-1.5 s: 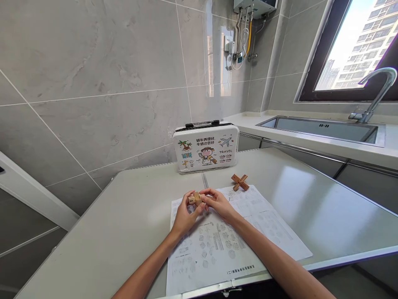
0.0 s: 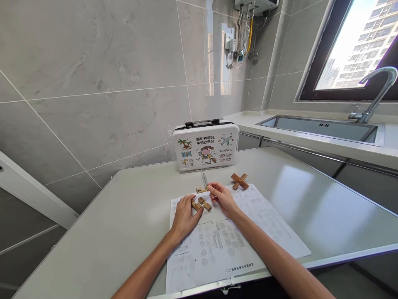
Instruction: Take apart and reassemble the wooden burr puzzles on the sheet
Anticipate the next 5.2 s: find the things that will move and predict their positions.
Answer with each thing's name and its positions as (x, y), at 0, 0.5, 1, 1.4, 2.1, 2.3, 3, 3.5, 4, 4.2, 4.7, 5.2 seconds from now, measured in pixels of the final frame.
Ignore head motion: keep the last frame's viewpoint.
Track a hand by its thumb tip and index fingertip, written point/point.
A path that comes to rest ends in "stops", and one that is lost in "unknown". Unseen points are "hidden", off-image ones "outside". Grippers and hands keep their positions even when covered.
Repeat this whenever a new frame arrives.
light wooden burr puzzle: (201, 204) (202, 204) (203, 203) (205, 203) (202, 208) (202, 209) (192, 203) (184, 202) (176, 200) stops
brown wooden cross puzzle: (239, 181) (239, 181) (239, 181) (239, 181) (239, 181) (239, 181) (239, 181) (239, 181) (238, 179) (239, 179) (201, 192) (197, 201)
left hand: (201, 208)/(198, 198) (201, 210)/(203, 198) (208, 217)/(215, 208) (204, 213)/(205, 211) (209, 217)/(205, 197) (209, 216)/(206, 197) (197, 205)/(195, 194) (192, 202)/(191, 190) (198, 206)/(200, 196) (199, 207)/(201, 197) (202, 204)/(191, 187) (208, 214)/(197, 189)
right hand: (208, 186)/(208, 187) (212, 183)/(212, 186) (214, 184)/(212, 186) (207, 188)/(208, 191) (203, 197)/(202, 196) (203, 199)/(201, 198) (204, 197)/(203, 195) (214, 182)/(214, 188) (242, 174)/(236, 184) (240, 174)/(237, 184) (205, 194)/(214, 201) (203, 198)/(212, 206)

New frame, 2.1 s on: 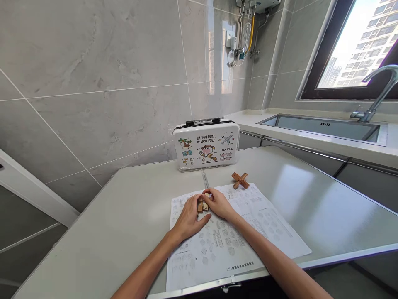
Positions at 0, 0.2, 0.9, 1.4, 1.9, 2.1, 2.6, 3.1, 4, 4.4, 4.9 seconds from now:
light wooden burr puzzle: (203, 207) (203, 208) (192, 202) (185, 201) (176, 199) stops
brown wooden cross puzzle: (240, 180) (240, 180) (240, 180) (240, 180) (239, 178) (239, 178) (201, 191) (197, 200) (200, 202) (199, 201) (196, 197)
left hand: (209, 215)/(205, 196) (209, 215)/(206, 195) (197, 204)/(196, 193) (193, 200)/(191, 189) (198, 205)/(200, 194) (199, 205)/(201, 196) (202, 203)/(192, 186) (209, 212)/(198, 188) (211, 214)/(200, 193) (210, 212)/(198, 188) (205, 206)/(196, 186)
right hand: (204, 196)/(202, 195) (204, 198)/(201, 197) (204, 196)/(203, 193) (215, 181)/(214, 187) (243, 173)/(237, 183) (240, 173)/(238, 183) (206, 193)/(214, 200) (203, 197)/(212, 205) (202, 195)/(206, 199) (203, 193)/(206, 196) (203, 198)/(201, 198)

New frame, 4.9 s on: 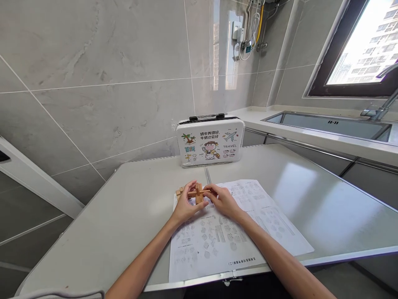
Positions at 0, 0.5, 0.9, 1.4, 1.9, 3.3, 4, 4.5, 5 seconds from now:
left hand: (207, 202)/(198, 181) (207, 203)/(197, 182) (207, 204)/(196, 182) (206, 204)/(198, 183) (206, 204)/(197, 182) (204, 201)/(193, 181) (202, 196)/(195, 182) (202, 198)/(204, 186) (196, 198)/(201, 200)
right hand: (205, 193)/(203, 193) (206, 192)/(202, 192) (206, 192)/(202, 193) (204, 193)/(201, 190) (205, 192)/(201, 186) (202, 204)/(199, 189) (206, 195)/(206, 196) (209, 187)/(208, 192) (207, 192)/(205, 195)

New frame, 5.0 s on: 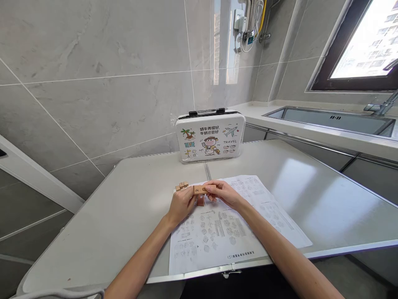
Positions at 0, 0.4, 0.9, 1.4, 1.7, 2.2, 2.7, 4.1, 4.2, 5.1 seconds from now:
brown notched wooden slat: hidden hidden hidden hidden hidden hidden (214, 176) (211, 200) stops
brown notched wooden slat: hidden hidden hidden hidden hidden hidden (203, 188) (194, 192) stops
left hand: (195, 194)/(201, 196) (197, 193)/(200, 195) (199, 192)/(202, 191) (200, 192)/(203, 192) (200, 192)/(204, 193) (200, 192)/(204, 192) (200, 193)/(202, 189) (197, 192)/(196, 187) (197, 192)/(195, 187) (199, 193)/(192, 189)
right hand: (206, 187)/(204, 190) (208, 187)/(203, 189) (210, 185)/(206, 187) (211, 183)/(208, 188) (210, 183)/(208, 187) (211, 182)/(209, 188) (218, 174)/(220, 181) (209, 185)/(211, 190) stops

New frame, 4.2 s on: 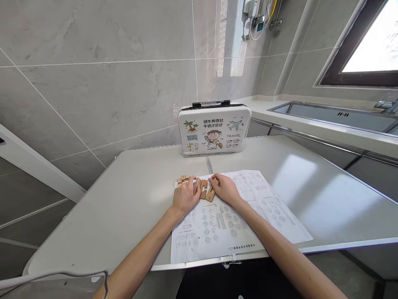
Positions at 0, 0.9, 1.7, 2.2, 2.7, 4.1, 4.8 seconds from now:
brown slotted wooden slat: (203, 189) (203, 189) (203, 189) (203, 191) (195, 185) stops
brown notched wooden slat: (211, 194) (211, 193) (211, 192) (210, 193) hidden (201, 187) (201, 187)
left hand: (198, 185)/(196, 180) (200, 186)/(193, 182) (198, 185)/(194, 183) (207, 191)/(203, 188) (207, 195)/(204, 199) (213, 206)/(204, 214) (213, 206)/(204, 213)
right hand: (210, 179)/(211, 183) (210, 181)/(211, 181) (211, 180)/(210, 181) (209, 180)/(208, 181) (206, 185)/(203, 184) (213, 189)/(208, 193) (212, 189)/(208, 193)

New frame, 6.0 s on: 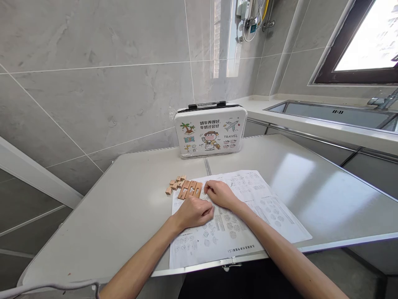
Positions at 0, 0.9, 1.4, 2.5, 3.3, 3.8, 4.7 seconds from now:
light wooden burr puzzle: (175, 184) (175, 184) (179, 180) (177, 182) (178, 181) (178, 180) (204, 186)
left hand: (211, 208)/(203, 216) (205, 195)/(200, 204) (185, 182)/(176, 176) (179, 184)/(171, 180) (179, 184)/(171, 179) (179, 182)/(173, 177) (206, 192)/(203, 179)
right hand: (211, 191)/(207, 195) (210, 190)/(207, 194) (211, 190)/(207, 195) (211, 190)/(207, 195) (211, 190)/(207, 195) (211, 191)/(207, 195) (202, 181)/(198, 187)

